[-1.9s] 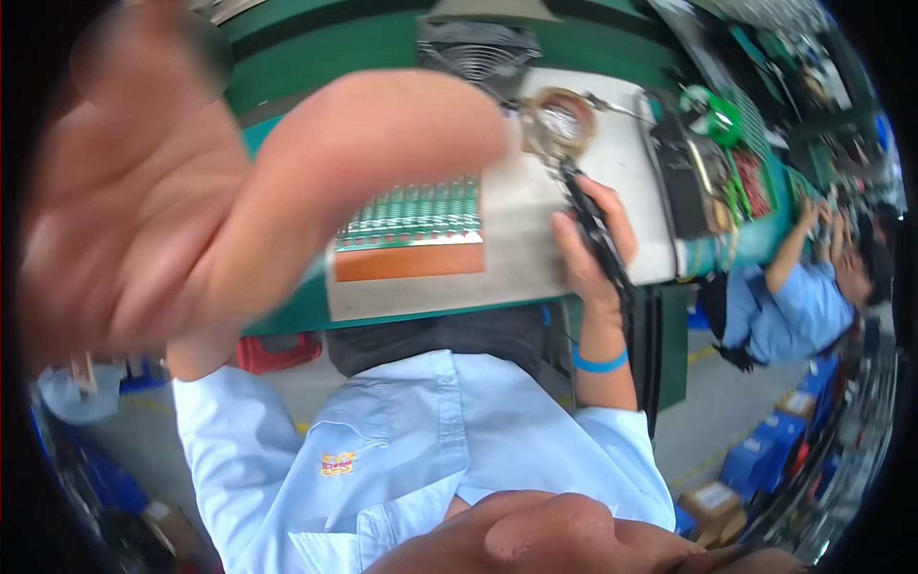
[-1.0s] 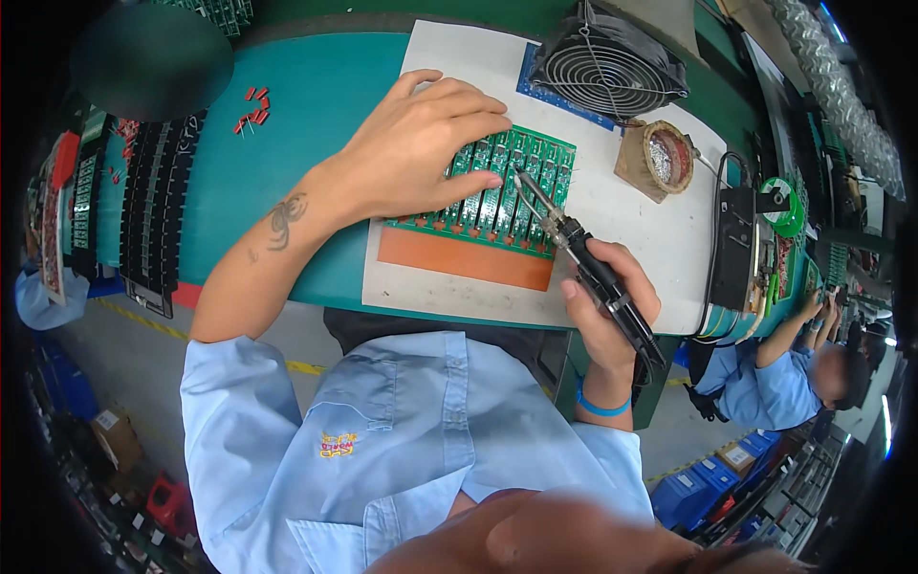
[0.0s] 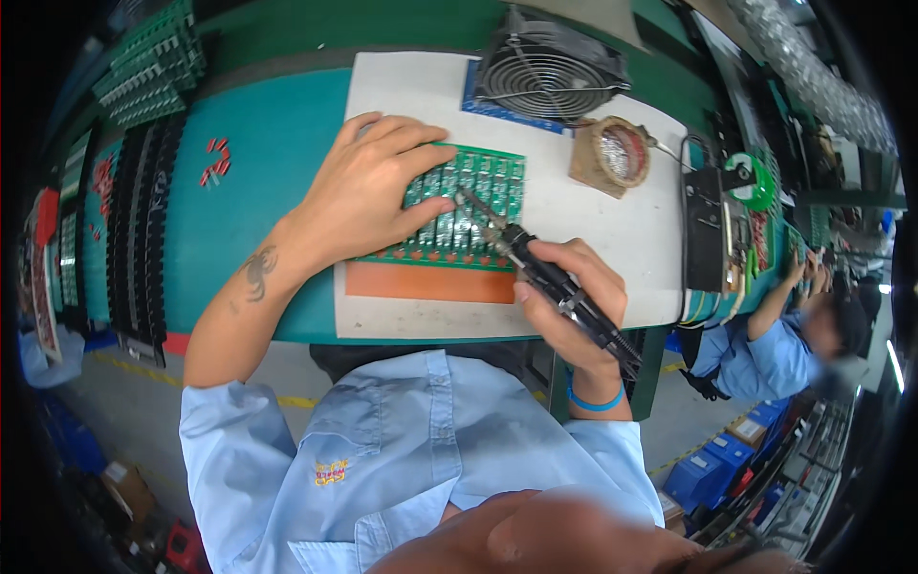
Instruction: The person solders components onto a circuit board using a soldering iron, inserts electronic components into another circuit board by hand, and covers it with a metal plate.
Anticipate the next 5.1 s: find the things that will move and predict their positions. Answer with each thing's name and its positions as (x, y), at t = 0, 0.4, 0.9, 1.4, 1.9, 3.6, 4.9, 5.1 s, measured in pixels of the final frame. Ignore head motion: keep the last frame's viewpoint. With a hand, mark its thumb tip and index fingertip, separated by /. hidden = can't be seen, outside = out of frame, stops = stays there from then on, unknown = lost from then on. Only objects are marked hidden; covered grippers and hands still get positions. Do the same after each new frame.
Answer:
black soldering iron: (548, 278) (652, 250) (546, 275) (545, 264) (546, 263) (535, 256) (518, 250) (519, 250)
right hand: (522, 296)/(531, 250) (620, 245)/(650, 220) (518, 296)/(530, 254) (516, 282)/(525, 239) (519, 282)/(527, 234) (507, 277)/(512, 230) (494, 273)/(495, 225) (495, 273)/(498, 227)

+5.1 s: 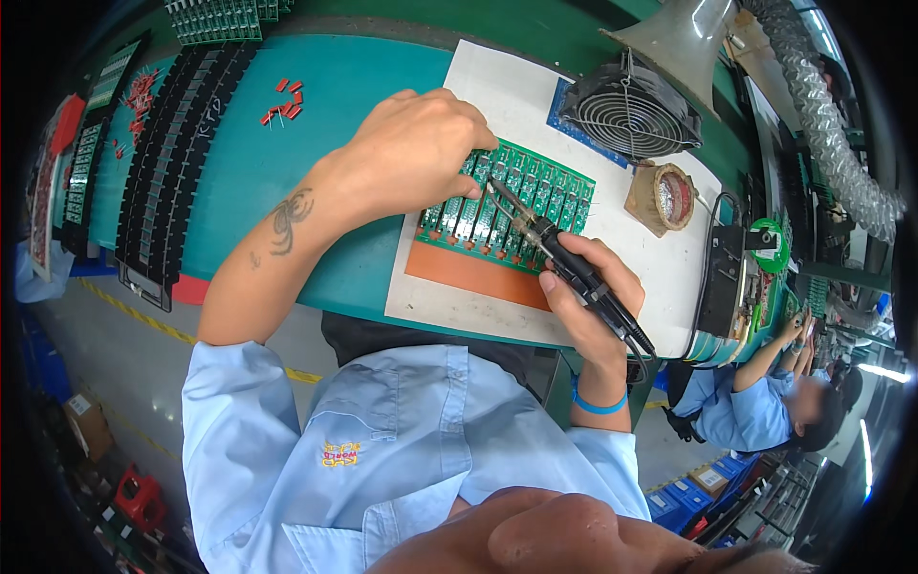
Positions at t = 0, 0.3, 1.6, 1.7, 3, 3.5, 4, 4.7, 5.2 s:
black soldering iron: (572, 267) (627, 292) (571, 272) (571, 272) (563, 264) (563, 267) (676, 278) (557, 262) (553, 256)
right hand: (544, 283)/(559, 241) (596, 298)/(627, 260) (539, 284)/(556, 243) (539, 283)/(556, 243) (531, 279)/(546, 235) (536, 281)/(551, 236) (643, 267)/(676, 247) (522, 274)/(540, 230) (520, 269)/(537, 223)

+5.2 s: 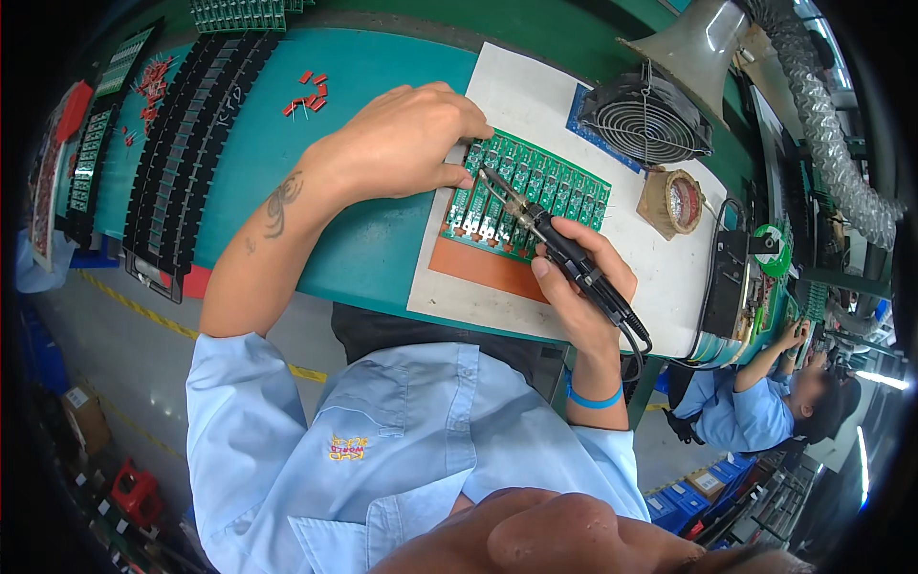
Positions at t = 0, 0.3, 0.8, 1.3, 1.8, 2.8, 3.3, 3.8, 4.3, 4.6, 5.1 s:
black soldering iron: (567, 255) (566, 256) (566, 255) (677, 293) (660, 276) (647, 325) (635, 318) (636, 316) (673, 306) (675, 287) (673, 285)
green circuit board panel with orange backing plate: (523, 201) (524, 201) (524, 201) (524, 206) (533, 195) (533, 195) (530, 196) (530, 195) (529, 195) (538, 179) (519, 188)
right hand: (535, 268)/(552, 223) (534, 268)/(551, 223) (535, 269)/(552, 224) (637, 282)/(670, 255) (636, 268)/(668, 249) (624, 324)/(653, 298) (610, 322)/(636, 293) (610, 321)/(634, 292) (640, 299)/(671, 272) (648, 277)/(678, 257) (650, 280)/(678, 259)

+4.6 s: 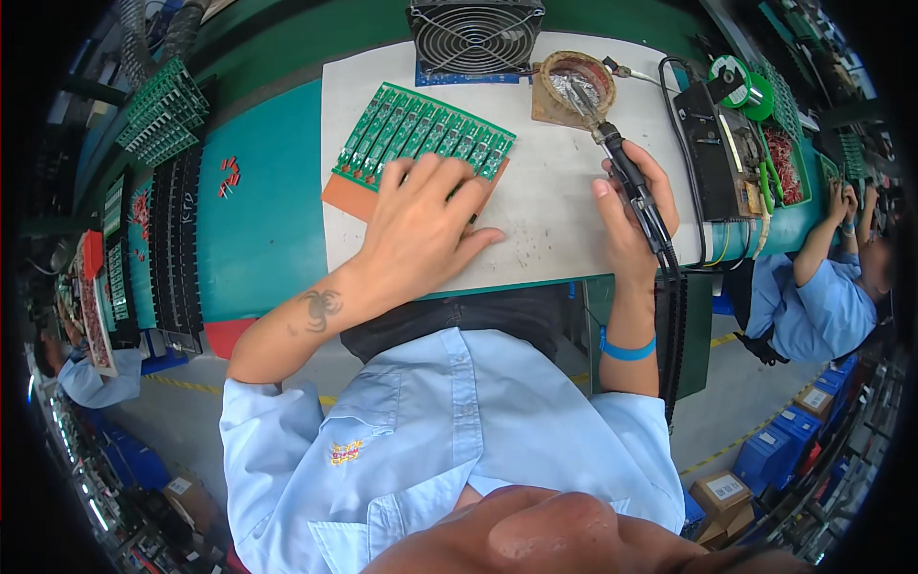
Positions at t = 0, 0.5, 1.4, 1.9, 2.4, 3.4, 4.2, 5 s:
black soldering iron: (631, 182) (627, 181) (540, 283) (536, 279) (534, 280) (536, 268) (560, 252) (549, 251)
green circuit board panel with orange backing plate: (425, 146) (417, 163) stops
left hand: (477, 220)/(483, 187) (413, 251)/(426, 230) (394, 133)/(387, 100) (398, 148)/(395, 115) stops
right hand: (592, 185)/(618, 147) (596, 187)/(618, 149) (526, 307)/(522, 264) (515, 302)/(516, 258) (514, 303)/(515, 257) (516, 287)/(513, 241) (544, 256)/(556, 203) unknown

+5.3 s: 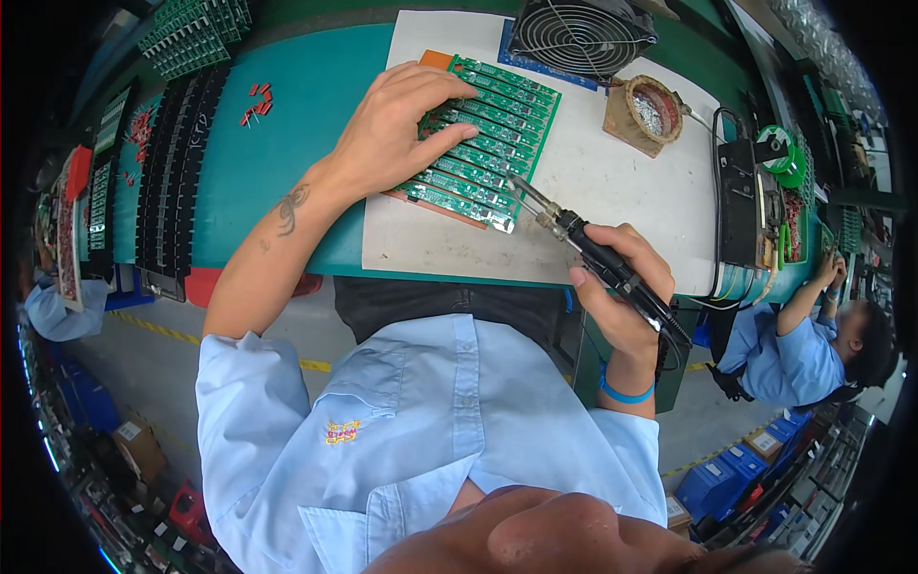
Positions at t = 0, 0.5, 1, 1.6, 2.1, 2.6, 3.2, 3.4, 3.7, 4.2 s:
black soldering iron: (598, 260) (607, 258) (676, 221) (601, 243) (599, 242) (597, 238) (610, 232) (614, 231) (620, 228) (646, 225)
right hand: (573, 277)/(584, 232) (579, 273)/(592, 228) (639, 221)/(673, 190) (574, 260)/(587, 216) stops

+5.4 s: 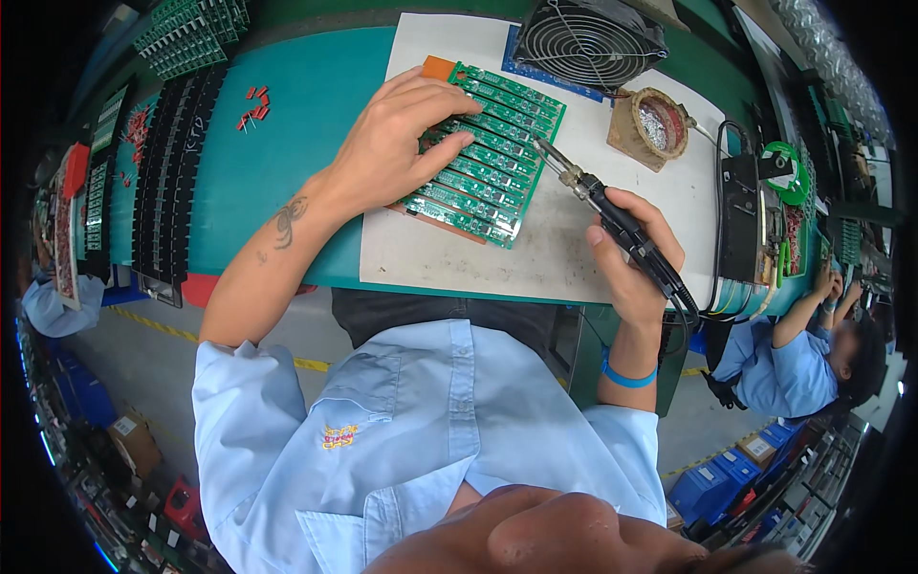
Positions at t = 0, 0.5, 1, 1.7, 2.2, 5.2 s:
black soldering iron: (621, 227) (619, 221) (631, 228) (671, 222) (655, 249) (631, 234)
green circuit board panel with orange backing plate: (483, 154) (483, 156) (484, 157) (484, 164) (482, 182) hidden
left hand: (461, 135)/(472, 111) (463, 138)/(474, 112) (467, 131)/(478, 97) (491, 116)/(498, 75) (492, 129)/(503, 95) unknown
right hand: (590, 237)/(608, 193) (588, 230)/(604, 187) (600, 237)/(619, 194) (639, 224)/(667, 195) (615, 257)/(643, 216) (602, 248)/(619, 206)

